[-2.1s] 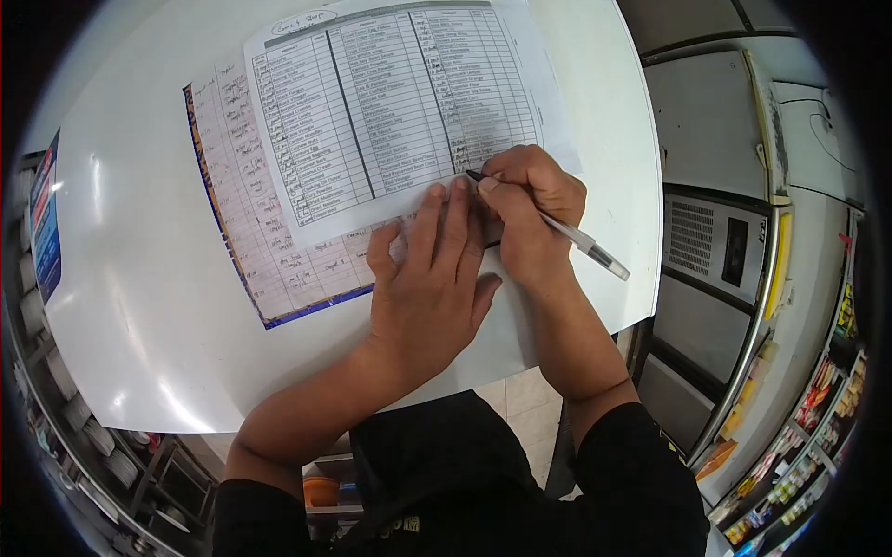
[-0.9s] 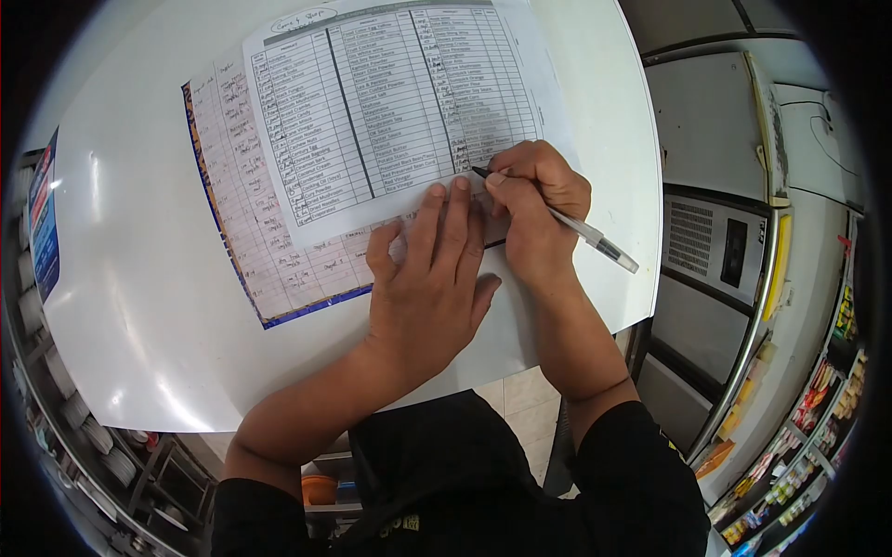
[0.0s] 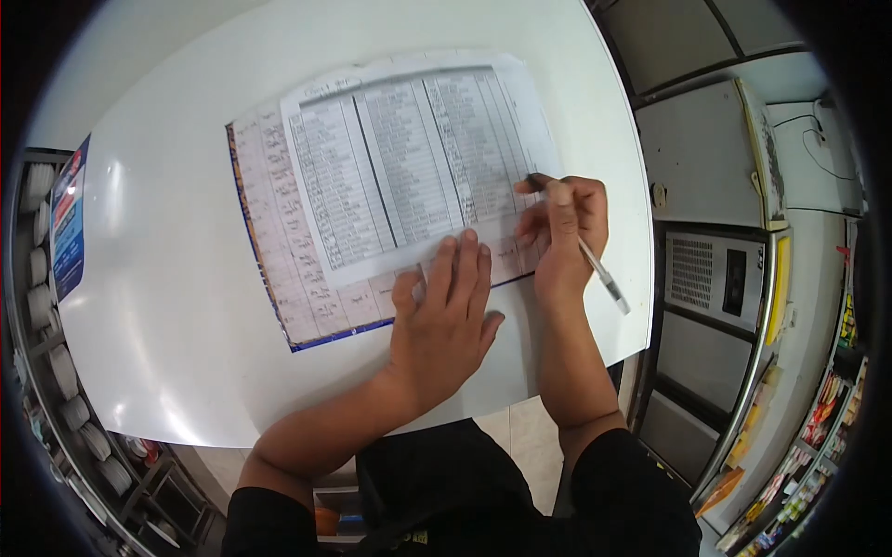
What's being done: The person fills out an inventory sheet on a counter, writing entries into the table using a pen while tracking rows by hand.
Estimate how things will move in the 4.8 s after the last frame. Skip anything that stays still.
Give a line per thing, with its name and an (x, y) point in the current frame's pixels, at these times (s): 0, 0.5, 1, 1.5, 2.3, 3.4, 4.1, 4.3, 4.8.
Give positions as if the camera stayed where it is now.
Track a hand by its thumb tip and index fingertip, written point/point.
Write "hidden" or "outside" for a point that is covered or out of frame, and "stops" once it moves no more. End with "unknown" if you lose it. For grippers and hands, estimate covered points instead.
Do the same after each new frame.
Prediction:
clear ballpoint pen with black tip: (581, 244) (544, 248) (575, 263) (549, 267) (577, 252) (561, 174) (544, 152) (542, 146) (551, 133)
printed inventory sheet: (414, 164) (409, 155) (392, 251) (385, 250) stops
left hand: (492, 317)/(477, 258) (504, 331)/(491, 278) (505, 339)/(474, 264) (510, 286)/(477, 215) (498, 265)/(463, 206) (500, 271)/(466, 211) (505, 283)/(462, 218) (502, 285)/(460, 217) (488, 293)/(450, 216)
right hand: (559, 184)/(550, 193) (515, 195)/(534, 149) (542, 209)/(526, 190) (500, 230)/(500, 207) (549, 187)/(522, 175) (508, 135)/(512, 152) (512, 115)/(512, 143) (511, 112)/(512, 136) (535, 97)/(521, 125)

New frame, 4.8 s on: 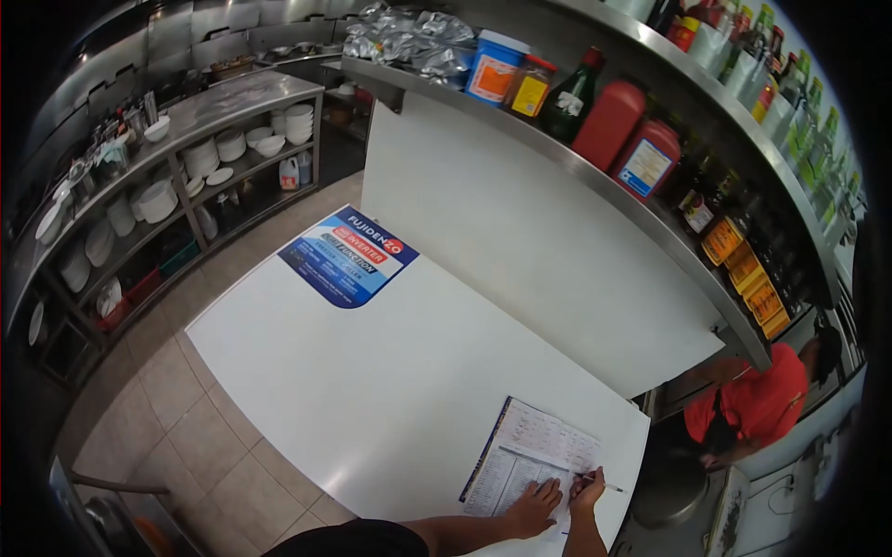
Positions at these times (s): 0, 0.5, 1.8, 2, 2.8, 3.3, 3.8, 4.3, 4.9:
clear ballpoint pen with black tip: (599, 482) (600, 485) (600, 495) (600, 495) (596, 495) (581, 495) stops
right hand: (603, 467)/(591, 474) (609, 472)/(589, 477) (593, 482)/(594, 482) (600, 478)/(593, 478) (589, 476)/(588, 476) (576, 475)/(574, 475) (587, 473)/(578, 475) (582, 475)/(581, 476) (575, 480)/(578, 478)

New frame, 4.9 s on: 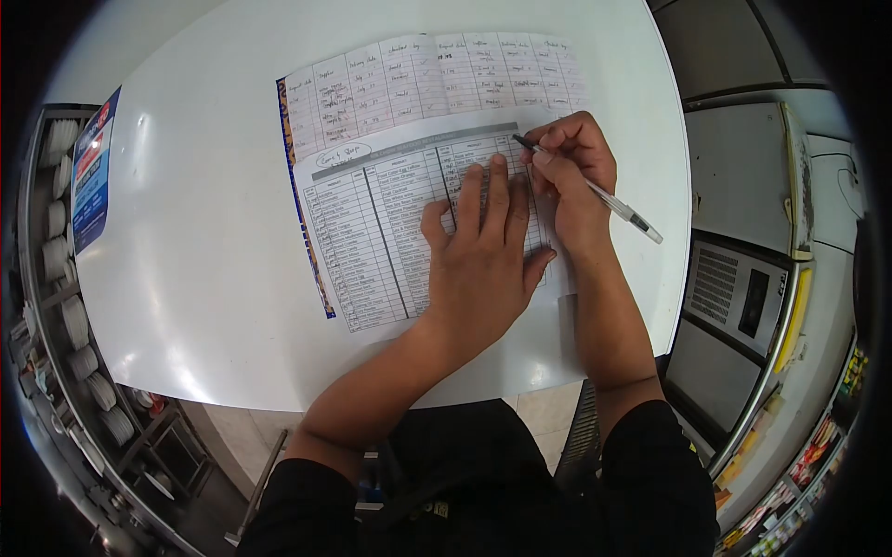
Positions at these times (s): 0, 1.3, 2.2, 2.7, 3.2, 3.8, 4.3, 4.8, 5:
clear ballpoint pen with black tip: (590, 187) (591, 180) (596, 180) (598, 183) (599, 182) (614, 171) (607, 177) (582, 187) (586, 178)
right hand: (541, 153)/(548, 145) (580, 124)/(540, 139) (595, 127)/(543, 137) (606, 125)/(545, 136) (612, 126)/(547, 133) (635, 123)/(573, 128) (629, 130)/(564, 129) (531, 154)/(541, 165) (534, 146)/(543, 157)

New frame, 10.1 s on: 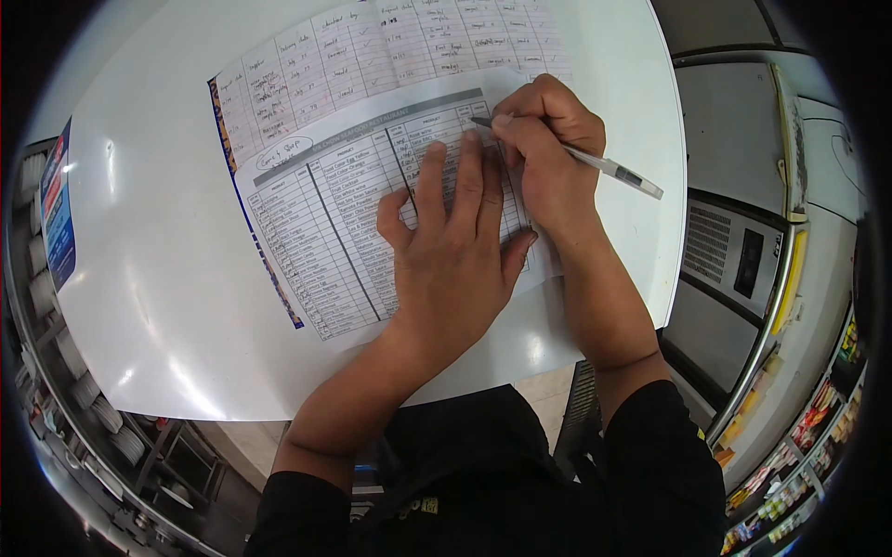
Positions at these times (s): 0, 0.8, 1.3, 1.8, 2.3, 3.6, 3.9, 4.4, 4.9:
clear ballpoint pen with black tip: (569, 153) (571, 153) (571, 150) (574, 149) (575, 149) (522, 130) (541, 112) (556, 126) (578, 166)
left hand: (522, 233)/(485, 167) (523, 232)/(486, 166) (525, 232)/(486, 168) (523, 232)/(484, 168) (524, 233)/(485, 170) (525, 241)/(489, 165) (555, 264)/(510, 183) (544, 262)/(504, 176) (515, 240)/(482, 165)
right hand: (508, 123)/(508, 131) (511, 123)/(513, 134) (512, 116)/(516, 131) (511, 115)/(518, 133) (514, 115)/(522, 133) (491, 98)/(473, 109) (541, 58)/(515, 100) (571, 75)/(517, 112) (516, 119)/(524, 113)

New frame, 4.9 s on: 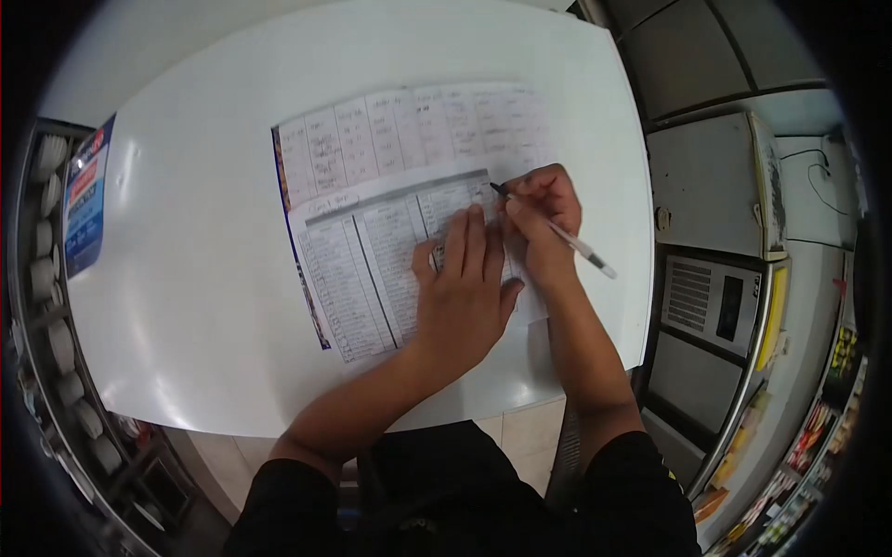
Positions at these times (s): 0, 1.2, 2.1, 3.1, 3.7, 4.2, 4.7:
clear ballpoint pen with black tip: (553, 228) (540, 230) (548, 229) (571, 204) (551, 235) (550, 240) hidden
right hand: (510, 195)/(516, 191) (497, 202)/(502, 213) (502, 205)/(514, 218) (549, 171)/(534, 181) (510, 207)/(512, 218) (558, 210)/(525, 213) unknown

